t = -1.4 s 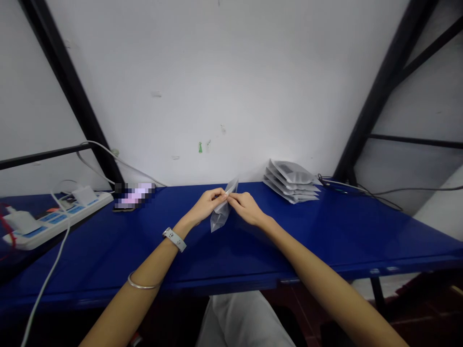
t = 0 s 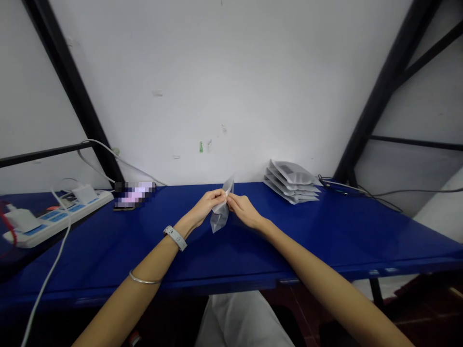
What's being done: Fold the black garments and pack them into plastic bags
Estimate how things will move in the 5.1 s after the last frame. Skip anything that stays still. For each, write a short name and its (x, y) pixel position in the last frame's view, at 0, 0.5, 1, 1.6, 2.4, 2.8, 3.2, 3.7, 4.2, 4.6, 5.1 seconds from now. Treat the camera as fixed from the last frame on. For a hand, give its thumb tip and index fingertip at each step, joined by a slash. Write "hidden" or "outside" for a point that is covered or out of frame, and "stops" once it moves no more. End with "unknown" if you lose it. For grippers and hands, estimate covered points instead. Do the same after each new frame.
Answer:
frosted plastic zip bag: (221, 209) (221, 209) (221, 208) (222, 208) (222, 209) (223, 209) (224, 206) (225, 206) (226, 207) (227, 201) (219, 197)
black boxer briefs: hidden hidden hidden hidden hidden hidden hidden hidden hidden (227, 199) (217, 197)
left hand: (229, 196)/(226, 202) (230, 196)/(226, 202) (229, 197)/(228, 203) (229, 196)/(226, 203) (229, 197)/(226, 203) (228, 195)/(225, 201) (228, 193)/(226, 198) (229, 195)/(228, 197) (226, 194)/(227, 197) (215, 187)/(216, 190) (200, 182)/(203, 183)
right hand: (227, 197)/(230, 207) (227, 197)/(229, 207) (227, 197)/(231, 209) (227, 197)/(228, 207) (226, 197)/(230, 208) (228, 196)/(229, 206) (229, 197)/(227, 199) (228, 195)/(229, 201) (231, 193)/(230, 193) (246, 184)/(243, 181) (246, 182)/(244, 184)

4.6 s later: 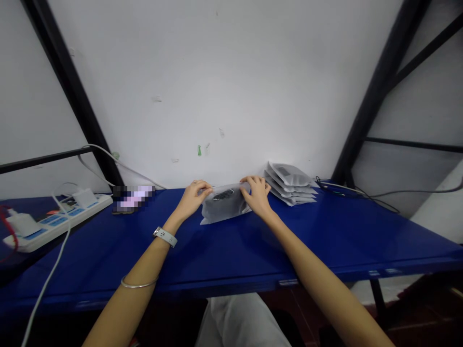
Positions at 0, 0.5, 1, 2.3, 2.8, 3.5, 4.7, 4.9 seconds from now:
frosted plastic zip bag: (225, 203) (217, 199) (225, 200) (219, 193) (214, 192) (219, 193) stops
black boxer briefs: (225, 201) (215, 199) (224, 201) (220, 194) (216, 193) (221, 194) hidden hidden
left hand: (212, 189)/(213, 192) (198, 185)/(201, 186) (198, 187)/(197, 183) (197, 185)/(198, 186) (197, 180)/(200, 180) (207, 183)/(211, 183) (216, 188)/(219, 190) (214, 187)/(217, 187)
right hand: (243, 187)/(241, 183) (243, 184)/(241, 186) (249, 183)/(247, 184) (243, 187)/(242, 188) (239, 190)/(231, 187) (238, 194)/(234, 195) (224, 204)/(226, 203) (228, 199)/(222, 194)

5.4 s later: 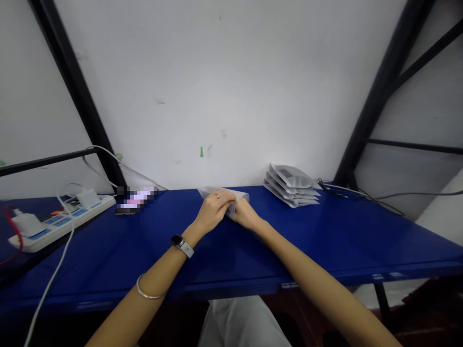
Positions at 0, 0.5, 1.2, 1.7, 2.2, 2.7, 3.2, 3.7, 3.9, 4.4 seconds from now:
frosted plastic zip bag: (229, 198) (232, 200) (177, 215) (166, 215) stops
black boxer briefs: hidden (231, 197) (238, 198) (239, 207) (240, 207) (246, 218) (239, 217) (237, 206) (246, 217) (247, 240)
left hand: (231, 201)/(237, 202) (217, 188)/(214, 199) (171, 197)/(164, 190) (219, 207)/(226, 197) (215, 200)/(215, 201) (205, 193)/(204, 195) (205, 191)/(204, 192) (218, 210)/(219, 204) (222, 209)/(214, 219) (225, 225)/(222, 222)
right hand: (226, 209)/(219, 201) (230, 196)/(227, 194) (246, 190)/(245, 192) (258, 200)/(257, 187) (269, 201)/(262, 202) (264, 185)/(261, 175) (247, 212)/(240, 203) (257, 210)/(251, 200) (261, 206)/(262, 207) (291, 181)/(288, 179)

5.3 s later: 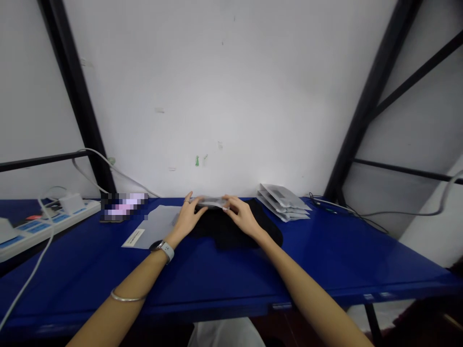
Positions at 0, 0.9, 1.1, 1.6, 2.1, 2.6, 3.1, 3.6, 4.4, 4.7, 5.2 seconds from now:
frosted plastic zip bag: (212, 202) (218, 204) (219, 202) (215, 204) (217, 204) (223, 208) (229, 202) (194, 184) (169, 222) (157, 229) (150, 232)
black boxer briefs: hidden hidden hidden hidden hidden hidden (226, 206) (265, 191) (246, 199) (244, 202) (240, 209)
left hand: (206, 207)/(204, 195) (201, 205)/(202, 206) (194, 200)/(194, 202) (200, 200)/(199, 201) (204, 203)/(204, 203) (216, 211)/(219, 210) (209, 205)/(212, 200) (159, 181)/(157, 181) (182, 224)/(185, 220) (176, 223)/(174, 223) (204, 212)/(209, 203)
right hand: (225, 209)/(223, 210) (238, 203)/(236, 206) (247, 199)/(244, 200) (231, 208)/(225, 208) (228, 210)/(225, 211) (224, 218)/(224, 203) (233, 203)/(227, 204) (260, 188)/(258, 193) (252, 196)/(255, 201) (250, 194)/(251, 197) (246, 203)/(241, 195)

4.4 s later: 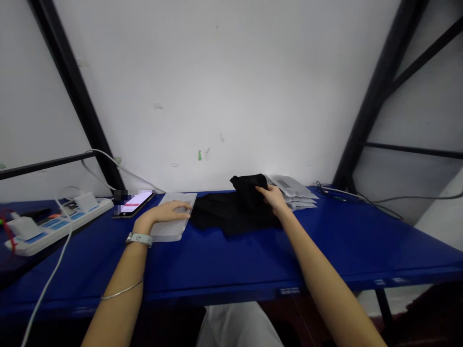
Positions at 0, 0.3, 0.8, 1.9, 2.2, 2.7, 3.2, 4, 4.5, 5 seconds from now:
frosted plastic zip bag: (174, 215) (164, 222) (155, 224) stops
black boxer briefs: (250, 191) (248, 193) (244, 201) (223, 195) (220, 187) (225, 196) (215, 213) (234, 196) (239, 211) (239, 211)
left hand: (189, 217)/(192, 213) (182, 217)/(181, 217) (209, 205)/(213, 196) (208, 165)/(216, 164) (215, 163)/(218, 152) (193, 159)/(189, 170) (188, 173)/(185, 178) (179, 168)/(179, 170) (195, 179)/(194, 173) (210, 213)/(213, 208)
right hand: (256, 187)/(259, 192) (254, 185)/(255, 188) (250, 194)/(245, 187) (246, 190)/(247, 188) (238, 204)/(239, 198) (258, 189)/(259, 182) (239, 206)/(245, 204) (298, 152)/(297, 149) (266, 176)/(270, 162) unknown

